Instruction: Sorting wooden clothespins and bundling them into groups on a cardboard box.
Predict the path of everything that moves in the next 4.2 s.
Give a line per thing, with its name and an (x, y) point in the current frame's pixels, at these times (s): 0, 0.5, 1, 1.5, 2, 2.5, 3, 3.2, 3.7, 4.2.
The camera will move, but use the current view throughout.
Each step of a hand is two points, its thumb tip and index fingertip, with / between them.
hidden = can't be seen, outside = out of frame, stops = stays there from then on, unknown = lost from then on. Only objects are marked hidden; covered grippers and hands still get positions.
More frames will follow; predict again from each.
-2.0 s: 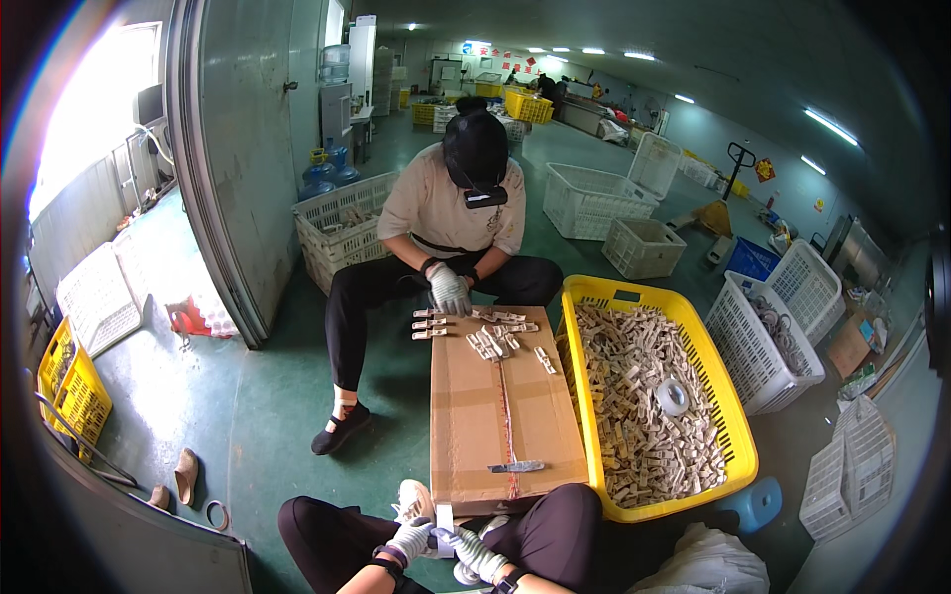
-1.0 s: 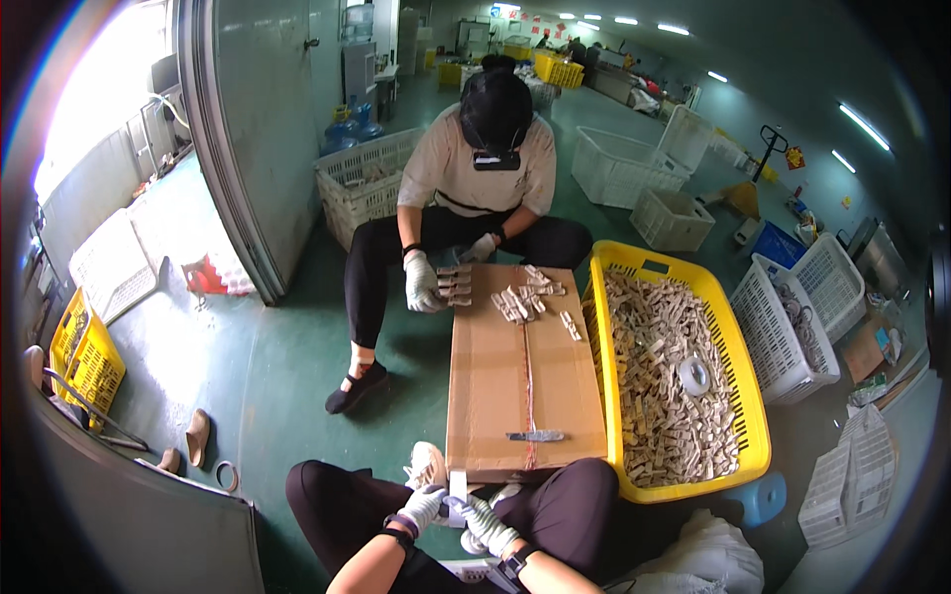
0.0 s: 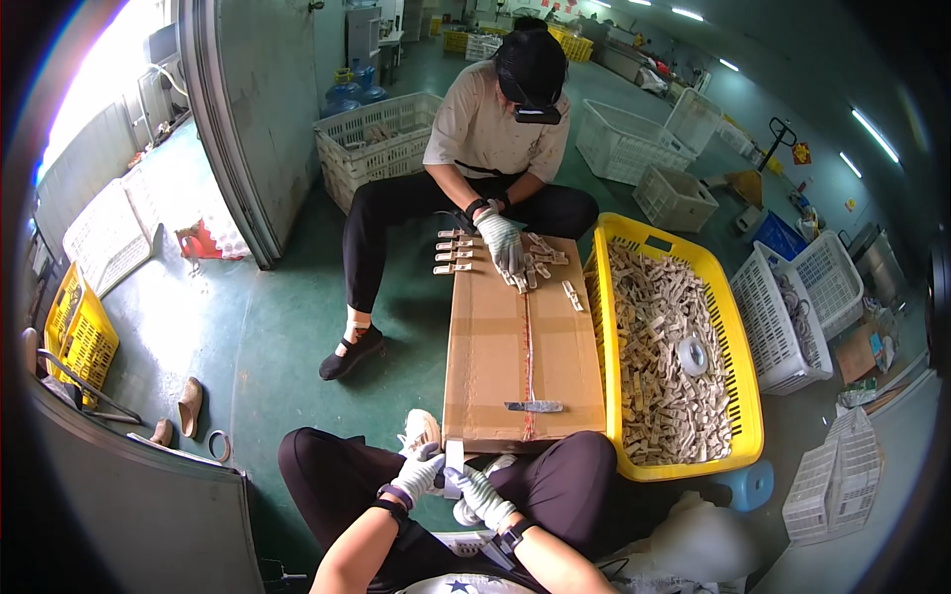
left hand: (445, 459)/(440, 446) (447, 459)/(442, 448) (447, 459)/(444, 449) (447, 460)/(444, 450) (446, 461)/(443, 450) (445, 461)/(441, 446) (446, 469)/(458, 453) stops
right hand: (451, 474)/(444, 470) (453, 474)/(446, 471) (452, 475)/(445, 472) (452, 473)/(444, 471) (452, 475)/(445, 472) (451, 474)/(443, 470) (439, 492)/(445, 468) (451, 511)/(464, 477) outside outside

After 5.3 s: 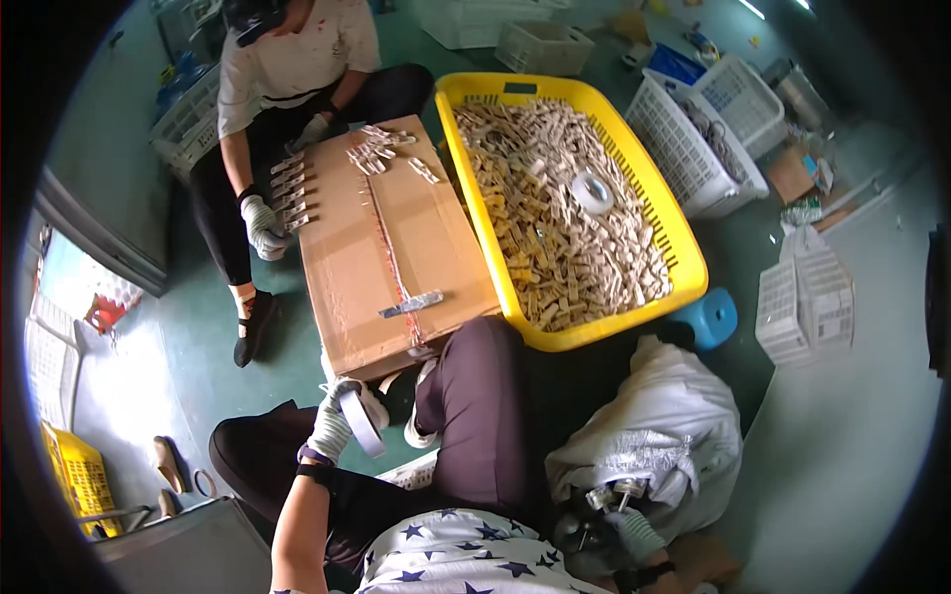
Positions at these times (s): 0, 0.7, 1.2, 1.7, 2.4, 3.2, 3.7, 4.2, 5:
white tape roll: (361, 422) (372, 421) (377, 429) (374, 430) (388, 428) (370, 413) (359, 417) stops
metal funnel-shaped cap: hidden (429, 161) (414, 145) (405, 158) (404, 149) stops
metal funnel-shaped cap: hidden (416, 130) (412, 127) (359, 136) (290, 154) hidden hidden hidden hidden
single wooden clothespin: (423, 169) (423, 169) (415, 177) (411, 184) (388, 188) stops
left hand: (354, 387)/(357, 385) (359, 394)/(362, 390) (382, 419)/(374, 400) (378, 417)/(370, 399) (383, 416)/(380, 396) (364, 382)/(370, 382) (353, 384)/(355, 381) stops
right hand: (609, 519)/(605, 517) (445, 151)/(449, 148) (421, 144)/(428, 141) (413, 128)/(423, 112) (405, 185)/(409, 168) (586, 412)/(575, 410) (598, 472)/(593, 463) (599, 463)/(595, 454) (621, 436)/(615, 432)

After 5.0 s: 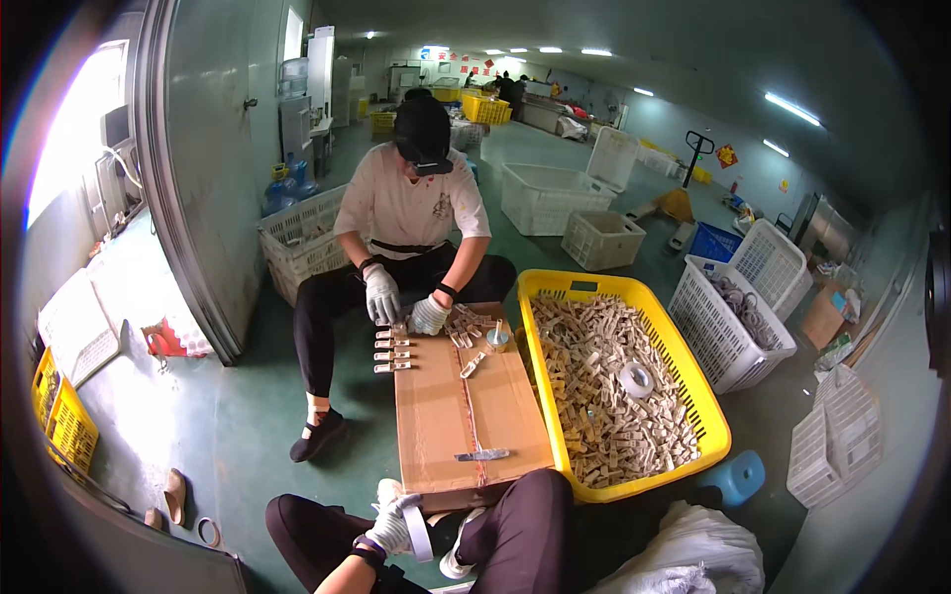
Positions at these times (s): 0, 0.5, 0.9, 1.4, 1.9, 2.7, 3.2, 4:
flat metal blade: (483, 454) (483, 454) (483, 454) (483, 454) (483, 454) (483, 454) (469, 466) (471, 519)
metal funnel-shaped cap: hidden (645, 534) (532, 399) (505, 381) (503, 355) stops
metal funnel-shaped cap: hidden (630, 557) (514, 416) (489, 401) (488, 411) (512, 384) stops
right hand: (644, 568)/(640, 566) (670, 533)/(665, 536) (550, 402)/(547, 409) (525, 353)/(526, 362) (507, 362)/(521, 344) (518, 377)/(522, 373) (482, 472)/(486, 469) (480, 525)/(471, 525)

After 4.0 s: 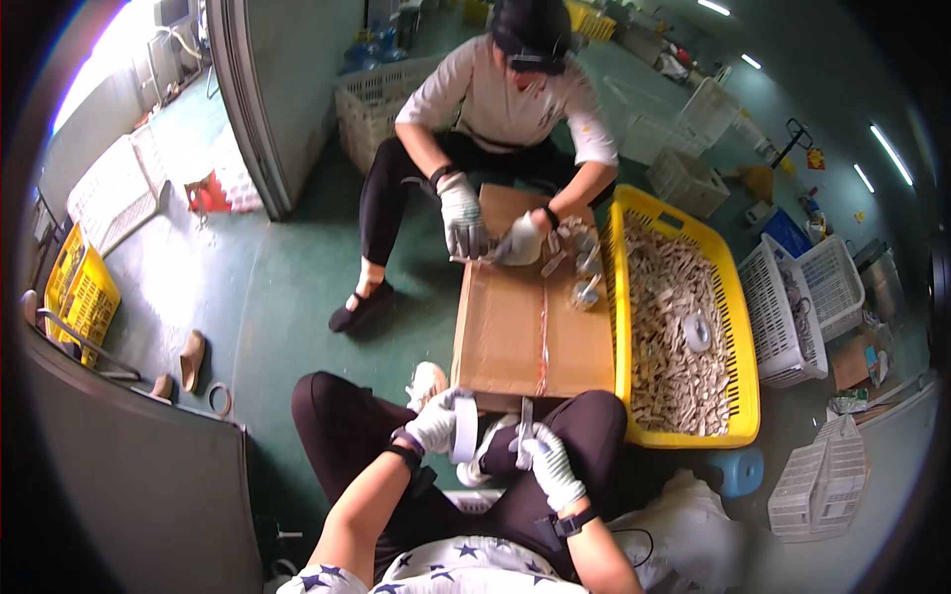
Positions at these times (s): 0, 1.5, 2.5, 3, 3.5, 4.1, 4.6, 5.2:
white tape roll: (464, 429) (468, 454) (496, 348) (533, 311) (505, 335) (522, 327) (502, 347) (472, 439)
flat metal blade: (525, 432) (497, 412) (550, 364) stops
left hand: (478, 412)/(476, 399) (463, 445)/(482, 421) (485, 280)/(489, 271) (501, 246)/(485, 217) (478, 227)/(466, 224) (472, 220)/(455, 221) (463, 240)/(448, 234) (456, 425)/(455, 393)
right hand: (530, 441)/(521, 439) (511, 410)/(510, 405) (505, 343)/(488, 338) (525, 361)/(519, 324) (504, 388)/(491, 359) (527, 371)/(504, 349) (495, 375)/(478, 363) (466, 438)/(456, 439)

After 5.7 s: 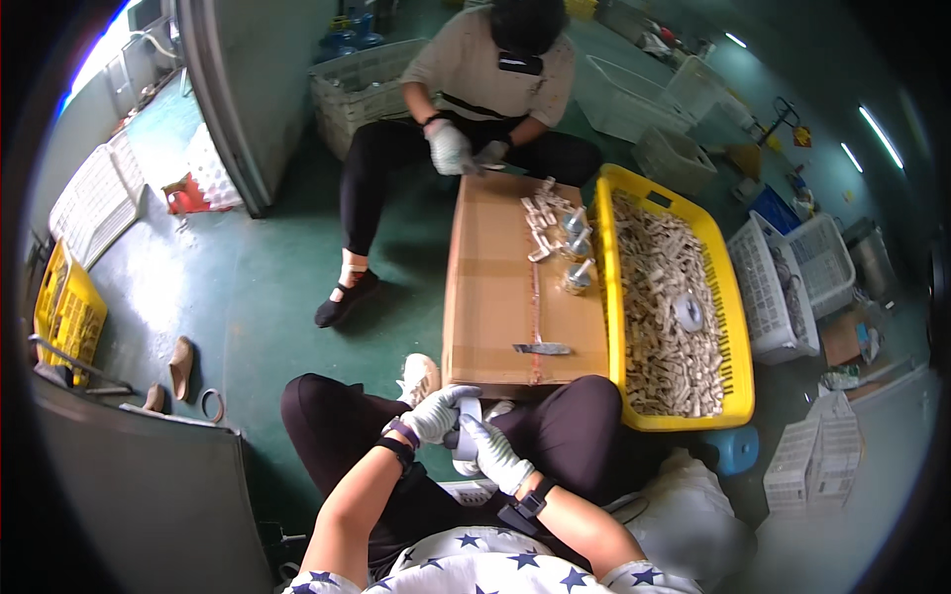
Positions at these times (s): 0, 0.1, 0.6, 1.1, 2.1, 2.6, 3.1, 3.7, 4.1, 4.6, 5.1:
white tape roll: (467, 429) (455, 432) (454, 435) (468, 437) (462, 438) (464, 437) (494, 427) (468, 437) (460, 437) (461, 434) (466, 432)
handful of wooden clothespins: hidden hidden hidden hidden hidden (655, 313) (588, 218) (532, 245) stops
left hand: (470, 425)/(479, 398) (474, 426)/(483, 401) (464, 409)/(473, 398) (470, 410)/(470, 410) (467, 408)/(468, 413) (463, 409)/(468, 412) (487, 426)/(494, 407) (473, 424)/(476, 410) (459, 405)/(465, 408) (464, 404)/(464, 405) (479, 400)/(483, 402)
right hand: (465, 423)/(453, 428) (469, 429)/(459, 430) (635, 357)/(649, 336) (602, 356)/(611, 339) (610, 338)/(615, 333) (646, 320)/(648, 311) (573, 240)/(576, 233) (610, 270)/(626, 252) (613, 370)/(647, 345) (611, 338)/(637, 316) (652, 334)/(660, 328)

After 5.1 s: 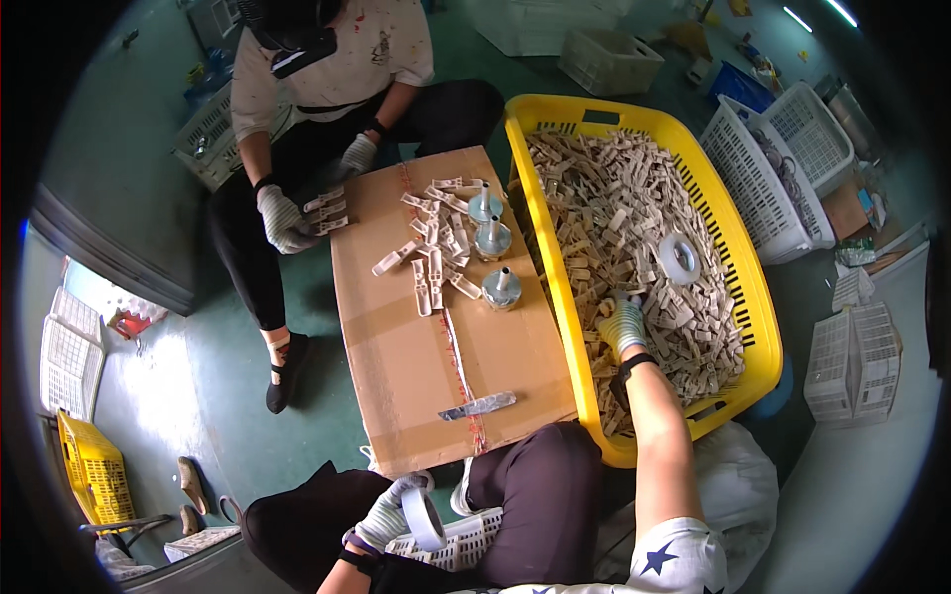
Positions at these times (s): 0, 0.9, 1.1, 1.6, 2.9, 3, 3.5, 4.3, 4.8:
handful of wooden clothespins: (615, 297) (458, 223) (439, 231) (423, 250) (429, 247) (429, 247) (429, 247) hidden hidden
handful of wooden clothespins: hidden hidden hidden hidden hidden hidden (608, 348) (454, 255) (426, 272)
left hand: (425, 479)/(432, 475) (430, 500)/(430, 483) (434, 502)/(432, 484) (437, 506)/(432, 485) (403, 486)/(409, 482) (404, 487)/(411, 481) (403, 484)/(408, 482) (436, 503)/(430, 478) (429, 503)/(427, 485)
right hand: (630, 300)/(638, 287) (435, 277)/(421, 241) (417, 287)/(408, 255) (384, 264)/(377, 230) (578, 396)/(581, 355) (578, 385)/(582, 354) (604, 366)/(598, 354) (443, 267)/(451, 223) (432, 292)/(436, 248)

